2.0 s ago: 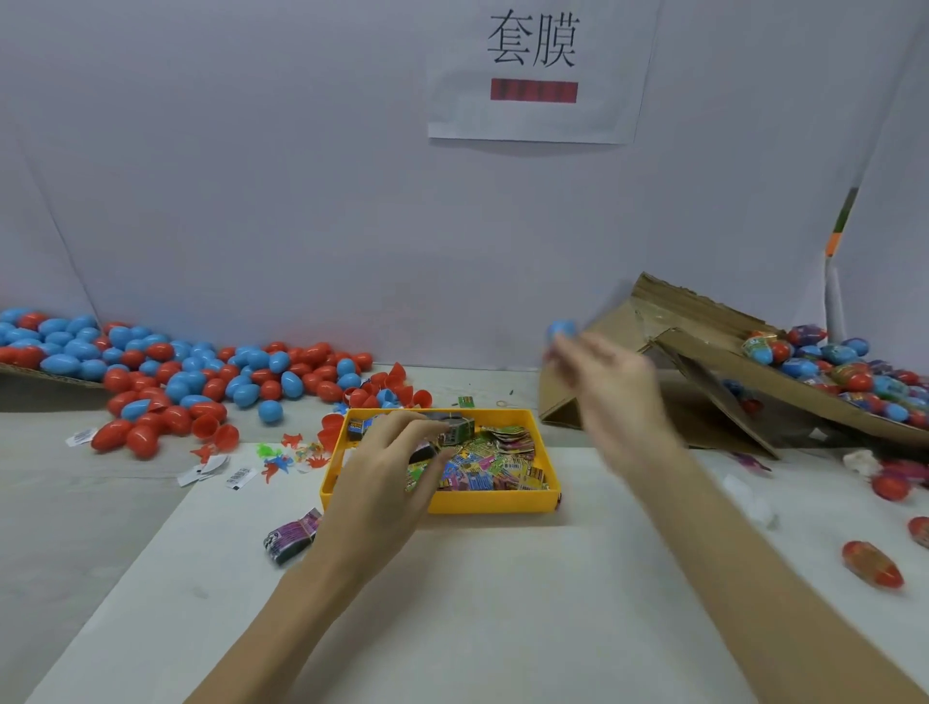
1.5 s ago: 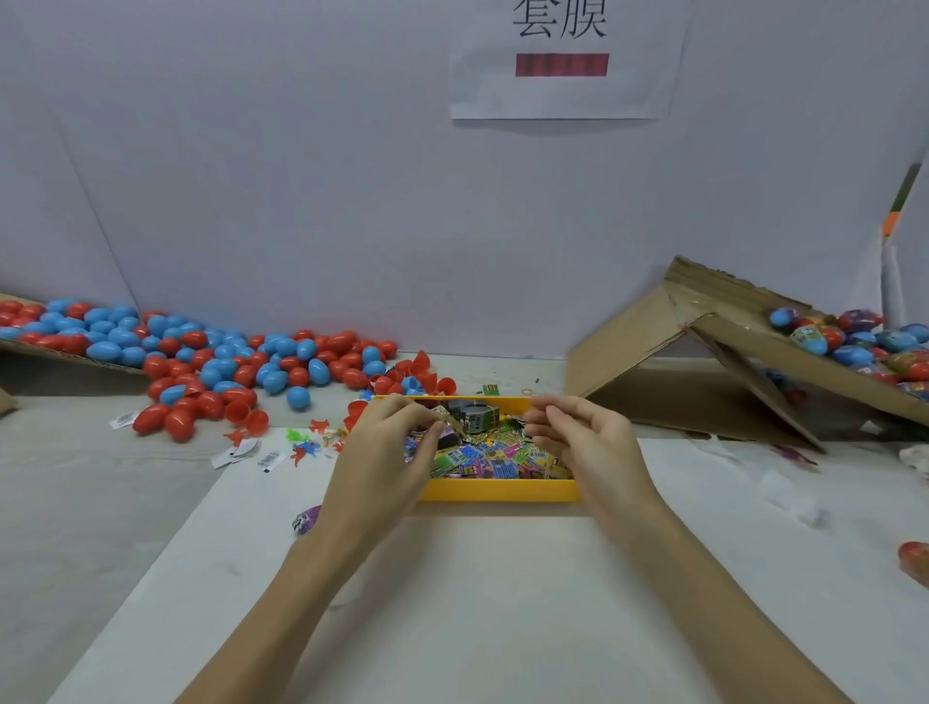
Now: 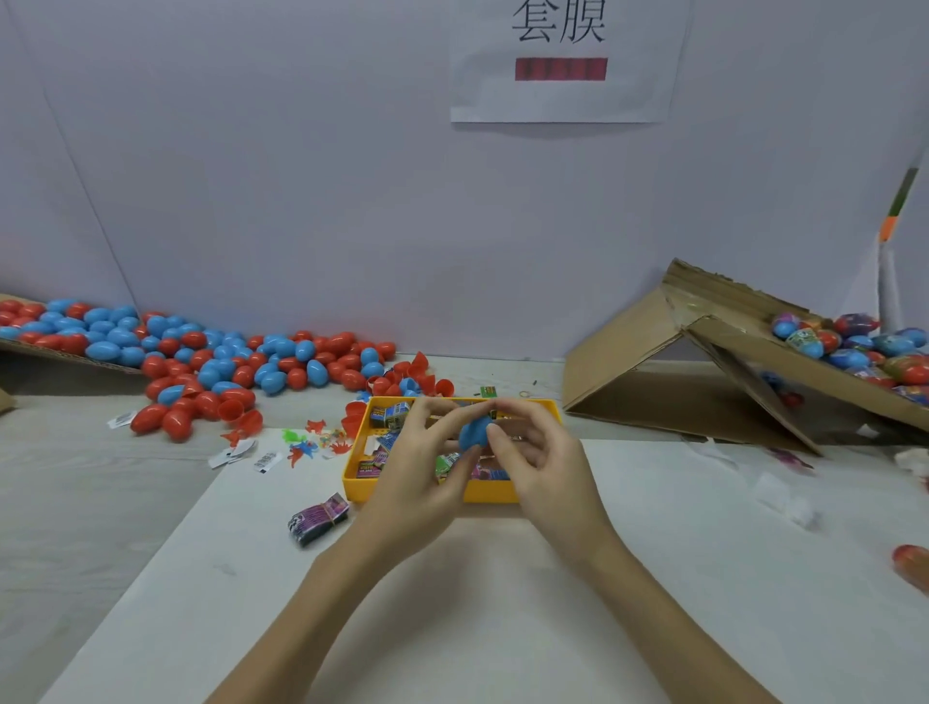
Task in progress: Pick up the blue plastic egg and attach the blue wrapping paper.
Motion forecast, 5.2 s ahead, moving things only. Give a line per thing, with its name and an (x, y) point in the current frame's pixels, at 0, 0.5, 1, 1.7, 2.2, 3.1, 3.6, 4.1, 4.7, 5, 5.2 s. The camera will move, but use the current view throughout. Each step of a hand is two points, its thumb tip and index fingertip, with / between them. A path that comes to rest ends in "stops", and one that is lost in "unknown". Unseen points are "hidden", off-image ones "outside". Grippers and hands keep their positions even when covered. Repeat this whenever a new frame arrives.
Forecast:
blue plastic egg: (476, 431) (478, 425) (470, 438) (418, 409) (445, 425) (437, 450) (458, 439) (476, 433) stops
blue wrapper sleeve: hidden hidden hidden hidden (505, 441) (487, 448) (506, 431) (511, 429) (509, 431) stops
left hand: (478, 444)/(493, 397) (473, 426)/(484, 397) (451, 413)/(472, 429) (428, 408)/(427, 391) (457, 422)/(453, 404) (477, 447)/(475, 438) (487, 456)/(487, 443) (487, 443)/(479, 412) stops
right hand: (492, 430)/(492, 404) (492, 430)/(476, 437) (488, 434)/(480, 416) (489, 462)/(476, 472) (508, 444)/(510, 397) (506, 447)/(497, 413) (505, 433)/(502, 414) (518, 421)/(514, 418) (517, 421)/(509, 424) (519, 416)/(509, 423) (513, 420)/(501, 424)

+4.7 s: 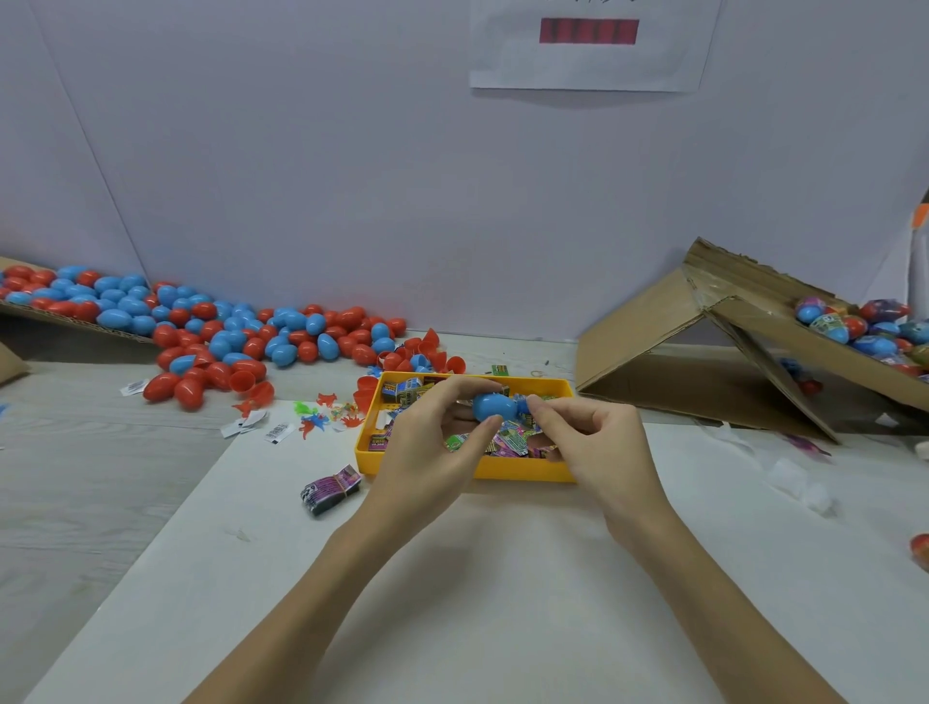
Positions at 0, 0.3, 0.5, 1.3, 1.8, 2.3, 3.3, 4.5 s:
blue plastic egg: (495, 408) (495, 408) (497, 410) (497, 406) (498, 393) (496, 395) (499, 409) (510, 422)
blue wrapper sleeve: (524, 408) (524, 410) (518, 411) (513, 401) (511, 412) (505, 411) (505, 418) (513, 424)
left hand: (501, 420)/(502, 386) (498, 420)/(499, 386) (501, 421)/(501, 384) (497, 413)/(500, 381) (506, 416)/(499, 354) (496, 412)/(492, 362) (508, 434)/(505, 383) (496, 443)/(511, 400)
right hand: (534, 398)/(525, 401) (536, 393)/(524, 400) (529, 397)/(516, 401) (517, 403)/(517, 387) (514, 401)/(493, 393) (509, 398)/(479, 399) (506, 398)/(480, 399) (491, 424)/(503, 397)

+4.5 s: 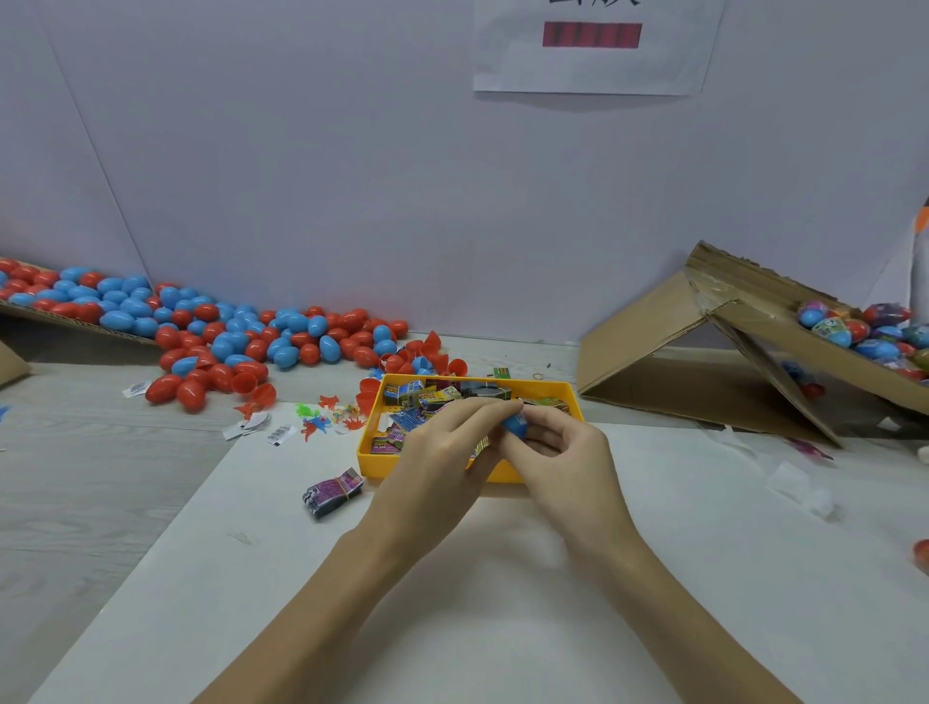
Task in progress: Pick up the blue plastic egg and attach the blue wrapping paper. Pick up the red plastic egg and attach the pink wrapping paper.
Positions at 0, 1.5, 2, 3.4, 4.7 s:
red plastic egg: hidden hidden hidden (499, 409) (472, 397)
left hand: (498, 445)/(514, 403) (340, 349)/(331, 332) (344, 357)/(345, 343) (486, 395)/(491, 384) (467, 388)/(469, 388)
right hand: (494, 427)/(505, 400) (539, 408)/(520, 411) (537, 404)/(518, 409) (506, 408)/(505, 397) (510, 434)/(529, 433)

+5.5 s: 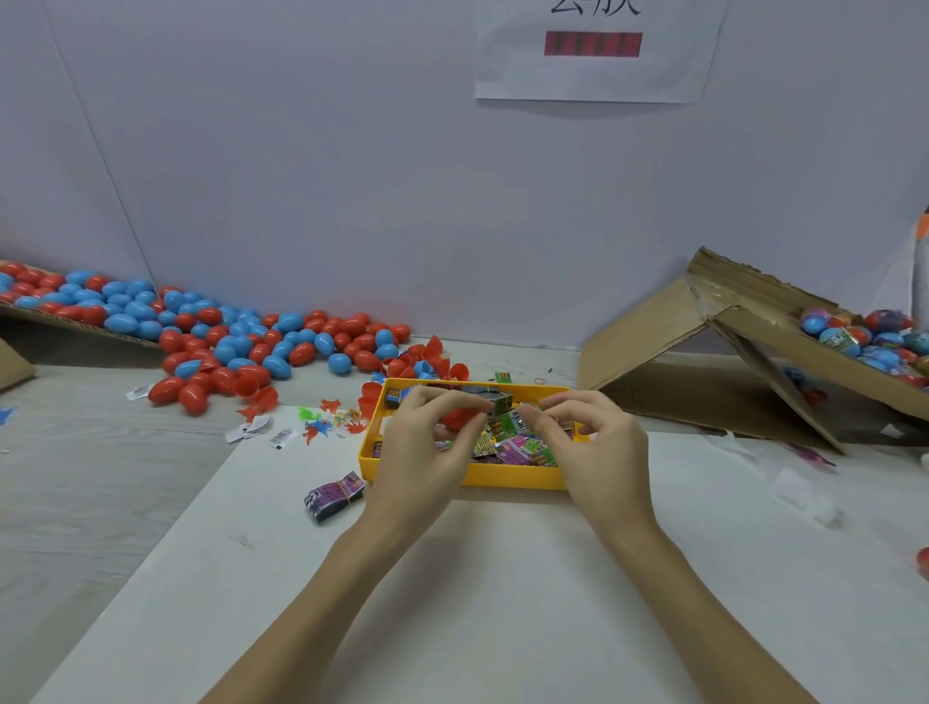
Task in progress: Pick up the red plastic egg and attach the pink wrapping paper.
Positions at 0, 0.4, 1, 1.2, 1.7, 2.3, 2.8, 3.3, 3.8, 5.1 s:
red plastic egg: (457, 418) (448, 424) (450, 424) (435, 420) (454, 426) (468, 428) (464, 432) (470, 422) (496, 419) (494, 415)
pink wrapper sleeve: hidden hidden (498, 420) (483, 412) (508, 419) (524, 406) (512, 420) (510, 413) (521, 419) (503, 404)
left hand: (481, 414)/(493, 397) (477, 422)/(477, 417) (487, 414)/(482, 405) (473, 408)/(466, 402) (488, 413)/(490, 407) (506, 410)/(513, 424) (509, 427)/(503, 424) (500, 413)/(507, 405) (499, 428)/(499, 398) (494, 411)/(499, 392)
right hand: (524, 411)/(531, 425) (530, 405)/(528, 418) (513, 426)/(501, 412) (541, 424)/(518, 403) (497, 426)/(506, 406) (526, 400)/(522, 395) (515, 414)/(510, 404) (524, 405)/(516, 410) (530, 406)/(518, 418) (515, 415)/(510, 393)

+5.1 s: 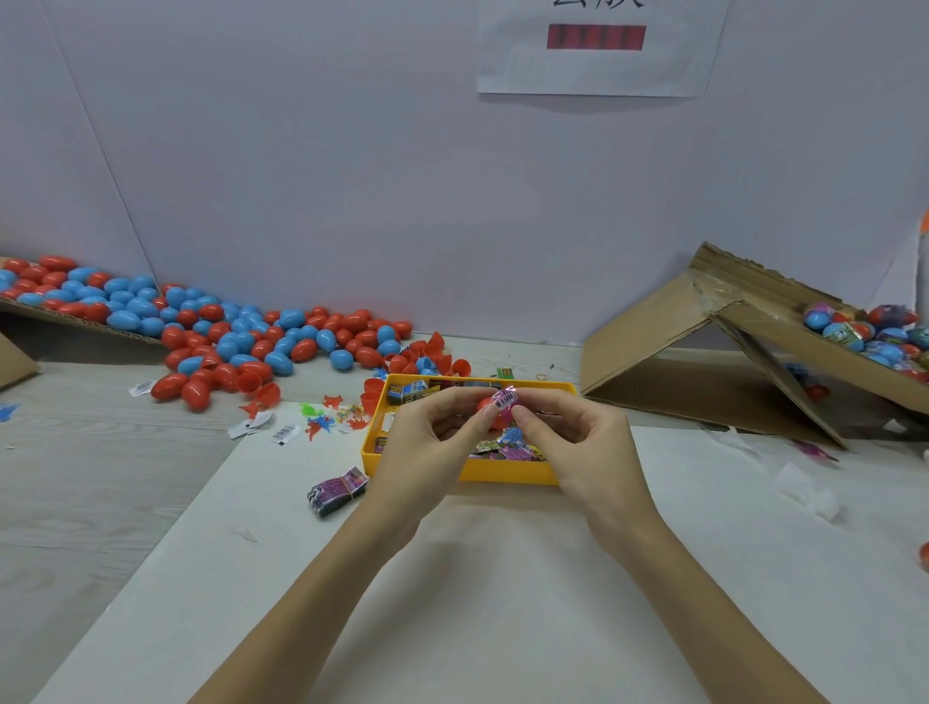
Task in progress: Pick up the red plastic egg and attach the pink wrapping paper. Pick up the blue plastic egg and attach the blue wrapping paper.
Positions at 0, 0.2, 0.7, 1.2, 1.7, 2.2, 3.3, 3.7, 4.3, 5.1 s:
red plastic egg: (496, 411) (494, 408) (502, 396) (504, 395) (511, 417) (496, 409) (511, 420) (699, 251) (822, 313) (822, 313)
pink wrapper sleeve: (505, 399) (509, 397) (518, 402) (513, 411) (514, 425) hidden (515, 420) (703, 248) (821, 309) (821, 309)
blue plastic egg: (341, 360) (341, 360) (341, 360) (341, 360) (341, 360) (341, 360) (341, 360) (341, 360) (341, 360) (396, 344)
left hand: (496, 406)/(502, 387) (512, 426)/(499, 376) (500, 415)/(502, 368) (495, 402)/(509, 367) (496, 409)/(513, 382) (500, 428)/(510, 383) (503, 442)/(502, 409) (503, 418)/(485, 390) (454, 402)/(448, 401) (414, 345)/(398, 330)
right hand: (517, 410)/(512, 388) (521, 409)/(515, 388) (521, 400)/(508, 392) (510, 394)/(496, 400) (507, 401)/(488, 414) (503, 406)/(487, 409) (487, 425)/(512, 413) (713, 237)/(672, 249) (546, 390)/(527, 398) (547, 388)/(527, 394)

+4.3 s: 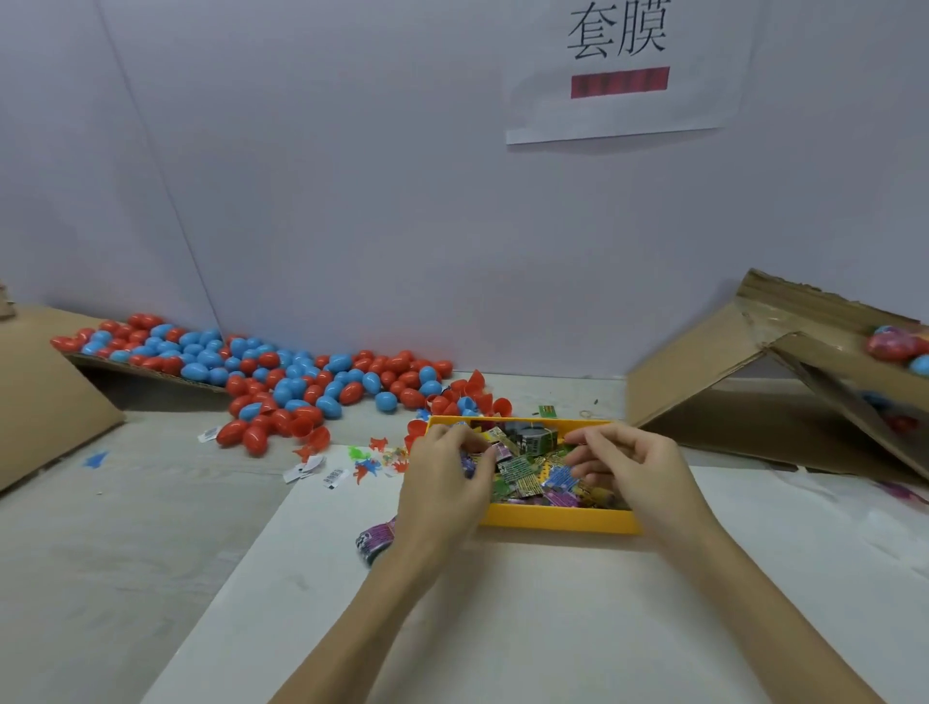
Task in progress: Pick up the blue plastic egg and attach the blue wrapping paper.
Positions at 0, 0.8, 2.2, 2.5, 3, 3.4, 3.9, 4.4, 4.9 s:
blue plastic egg: (386, 402) (437, 389) (533, 455) (507, 438) (492, 439) (511, 443) (523, 458) (506, 462) (513, 476)
blue wrapper sleeve: (560, 478) (560, 478) (560, 478) (560, 478) (566, 462) (571, 450) (551, 454) (548, 471) (552, 472)
left hand: (494, 445)/(489, 444) (453, 388)/(438, 375) (547, 468)/(544, 431) (494, 424)/(514, 432) (471, 419)/(501, 420) (516, 441)/(513, 427) (530, 462)/(522, 434) (539, 457)/(533, 441) (546, 469)/(545, 466)
right hand: (589, 432)/(569, 441) (590, 430)/(568, 436) (554, 441)/(553, 442) (571, 451)/(560, 455) (564, 469)/(555, 468) (578, 453)/(581, 432) (563, 448)/(557, 449) (563, 459)/(546, 456) (550, 456)/(546, 418)

